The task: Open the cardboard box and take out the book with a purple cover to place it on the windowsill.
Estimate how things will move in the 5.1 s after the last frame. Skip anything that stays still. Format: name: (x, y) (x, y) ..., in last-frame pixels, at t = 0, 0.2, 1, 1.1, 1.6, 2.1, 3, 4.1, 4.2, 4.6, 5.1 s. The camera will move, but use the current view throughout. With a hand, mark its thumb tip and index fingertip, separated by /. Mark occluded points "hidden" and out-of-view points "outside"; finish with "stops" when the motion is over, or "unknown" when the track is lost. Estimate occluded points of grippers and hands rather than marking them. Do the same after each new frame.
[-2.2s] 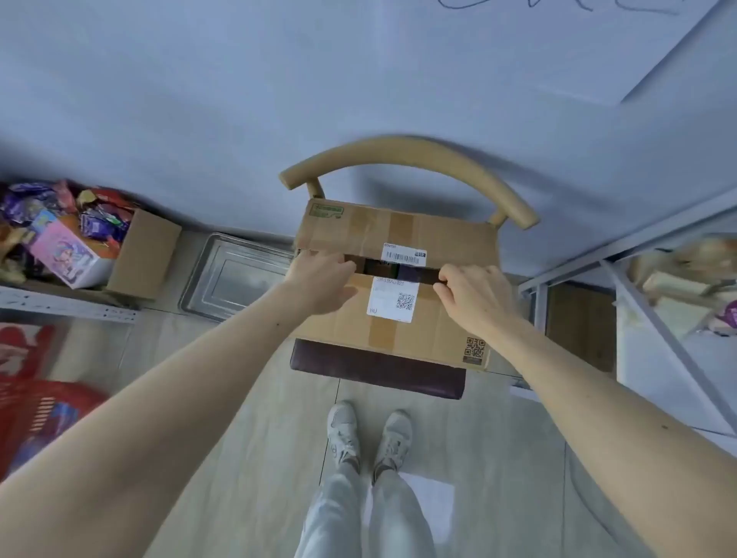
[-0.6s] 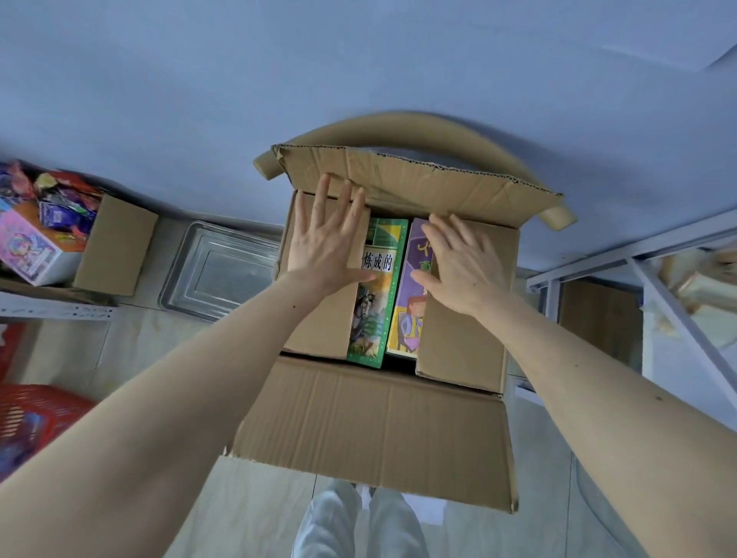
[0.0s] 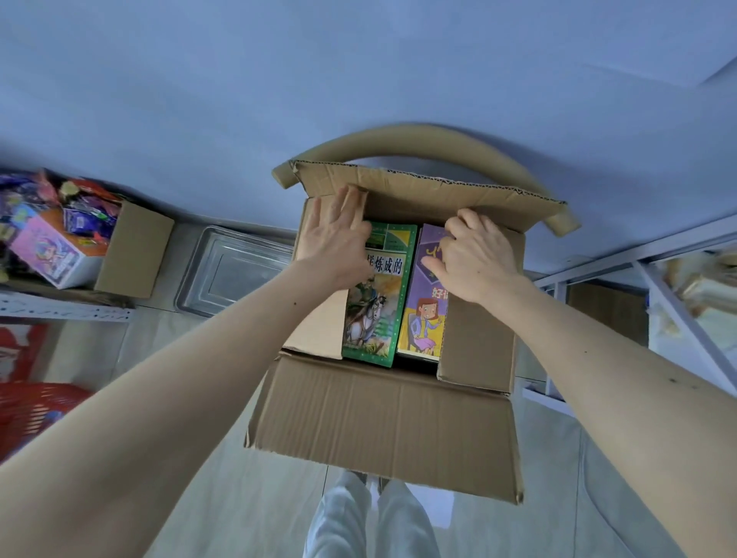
book stack with purple cover: (428, 297) (428, 297) (428, 297) (428, 297) (428, 297) (460, 303) (462, 315) (436, 297) (415, 291) hidden hidden
left hand: (367, 257)/(369, 223) (337, 246)/(328, 190) (345, 249)/(273, 200) (334, 255)/(270, 201) (370, 268)/(326, 218) (421, 345)/(410, 269) (428, 359)/(399, 268) (408, 311)/(379, 266) (394, 309)/(360, 264) outside/(27, 275) unknown
right hand: (424, 253)/(448, 244) (431, 249)/(463, 237) (430, 261)/(487, 203) (434, 271)/(480, 209) (437, 291)/(484, 234) (434, 279)/(468, 234) (427, 234)/(465, 244) (355, 120)/(442, 152) (327, 93)/(429, 135) outside unknown

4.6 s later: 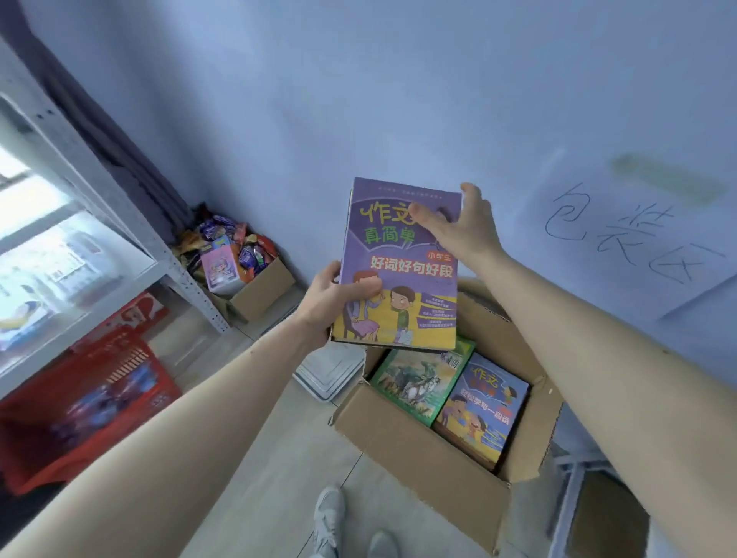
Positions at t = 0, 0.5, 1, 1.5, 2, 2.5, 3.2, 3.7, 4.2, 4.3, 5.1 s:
book stack with purple cover: (401, 265) (75, 262) outside hidden hidden hidden hidden hidden hidden hidden hidden
left hand: (380, 289)/(366, 274) (58, 300)/(77, 291) outside unknown
right hand: (409, 204)/(452, 191) (34, 152)/(96, 187) outside unknown

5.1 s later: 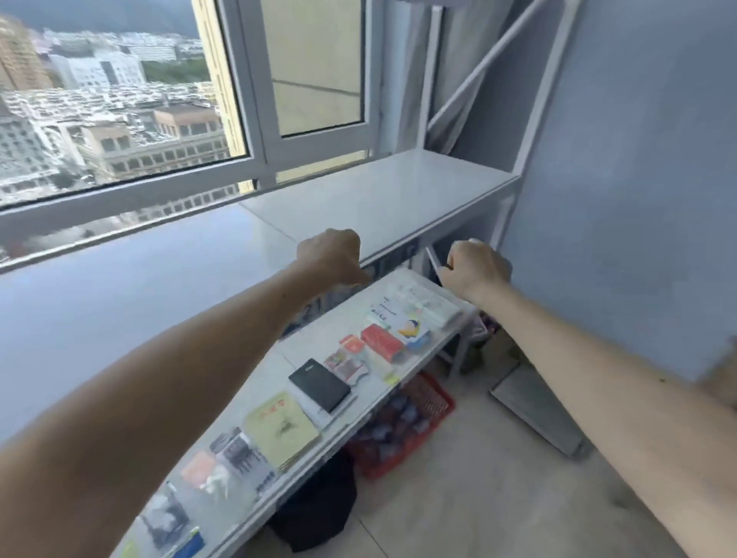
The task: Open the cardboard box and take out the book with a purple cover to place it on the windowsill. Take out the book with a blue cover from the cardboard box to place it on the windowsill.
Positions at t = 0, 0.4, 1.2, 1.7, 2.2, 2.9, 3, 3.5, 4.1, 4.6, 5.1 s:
left hand: (362, 276)/(345, 262) (675, 354)/(652, 346) outside outside outside outside outside outside outside outside outside/(721, 265)
right hand: (439, 266)/(446, 270) outside outside outside outside outside outside outside outside outside outside/(733, 208)

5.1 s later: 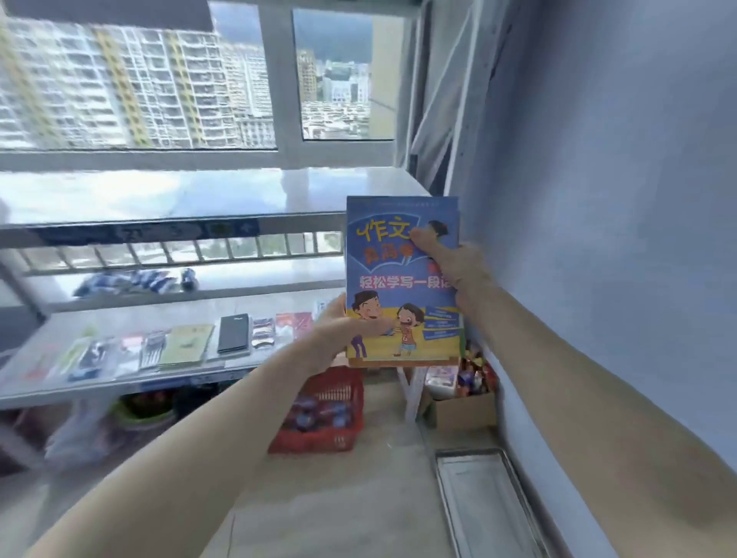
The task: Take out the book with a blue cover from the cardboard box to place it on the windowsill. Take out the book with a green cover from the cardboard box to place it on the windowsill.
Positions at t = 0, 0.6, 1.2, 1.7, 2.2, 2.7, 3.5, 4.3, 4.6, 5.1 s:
book stack with blue cover: (403, 281) (21, 161) outside outside outside outside outside outside outside hidden
left hand: (393, 328)/(380, 304) (48, 211)/(53, 194) outside outside outside outside outside (18, 170)/outside (119, 191)/(97, 176) (302, 327)/(302, 311)
right hand: (406, 236)/(421, 247) (26, 125)/(62, 140) outside outside outside/(4, 147) outside/(49, 176) outside/(33, 183) (84, 171)/(90, 175) (169, 188)/(179, 193) (347, 335)/(360, 343)

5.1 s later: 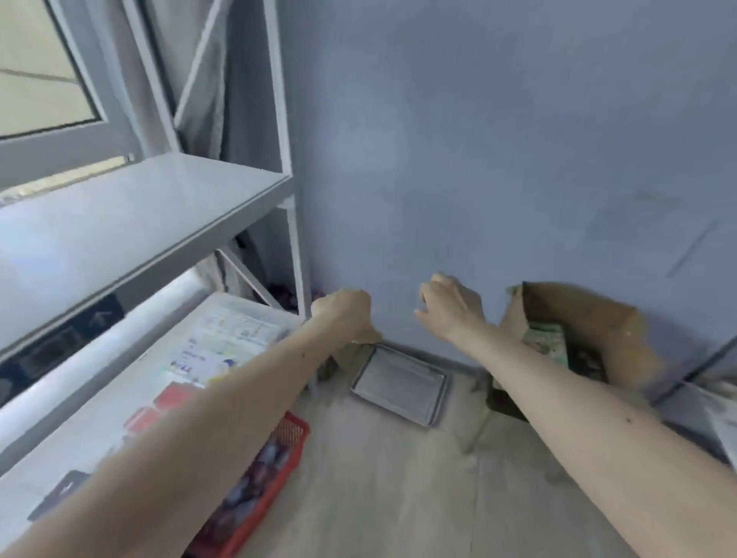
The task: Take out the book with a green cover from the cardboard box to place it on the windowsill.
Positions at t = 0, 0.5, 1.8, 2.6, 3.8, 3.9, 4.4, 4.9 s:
book stack with green cover: (546, 343) (546, 343) (544, 353) (550, 357) (578, 251) (570, 230) (412, 219) outside
left hand: (382, 331)/(365, 320) (533, 303)/(521, 293) (543, 357)/(516, 332) (547, 356)/(524, 348) (570, 273)/(543, 262) (557, 253)/(530, 240) (405, 251)/(371, 232) outside
right hand: (426, 303)/(433, 302) (585, 300)/(590, 302) (545, 331)/(556, 348) (554, 333)/(564, 343) (586, 238)/(584, 229) (577, 212)/(572, 203) (419, 183)/(392, 177) outside

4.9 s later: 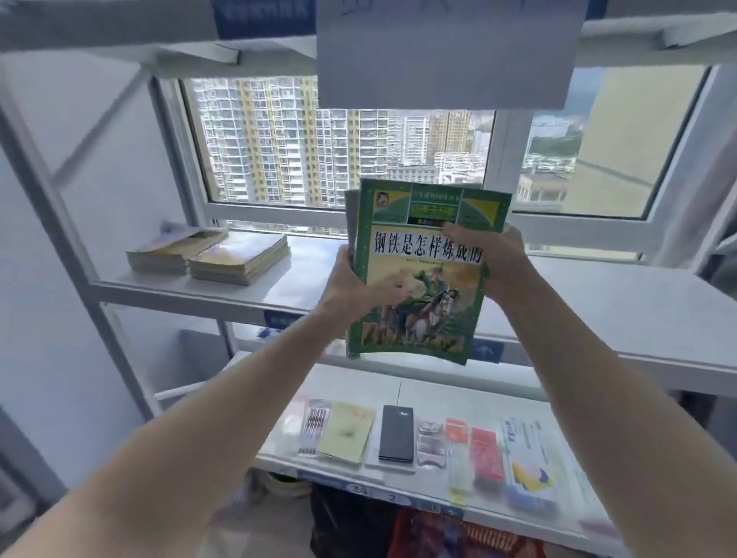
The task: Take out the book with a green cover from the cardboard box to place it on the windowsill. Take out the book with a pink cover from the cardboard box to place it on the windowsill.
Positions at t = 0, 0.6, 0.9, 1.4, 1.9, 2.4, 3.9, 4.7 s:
book stack with green cover: (424, 270) (320, 219) (315, 224) (315, 229) (313, 262) (306, 262) hidden hidden
left hand: (404, 299)/(371, 258) (317, 242)/(296, 217) (315, 256)/(296, 229) (313, 242)/(311, 248) (306, 256)/(285, 259) (307, 254)/(285, 245) unknown
right hand: (438, 234)/(445, 221) (331, 199)/(342, 194) (331, 200)/(344, 195) (331, 191)/(356, 203) (327, 238)/(350, 252) (342, 227)/(357, 242) unknown

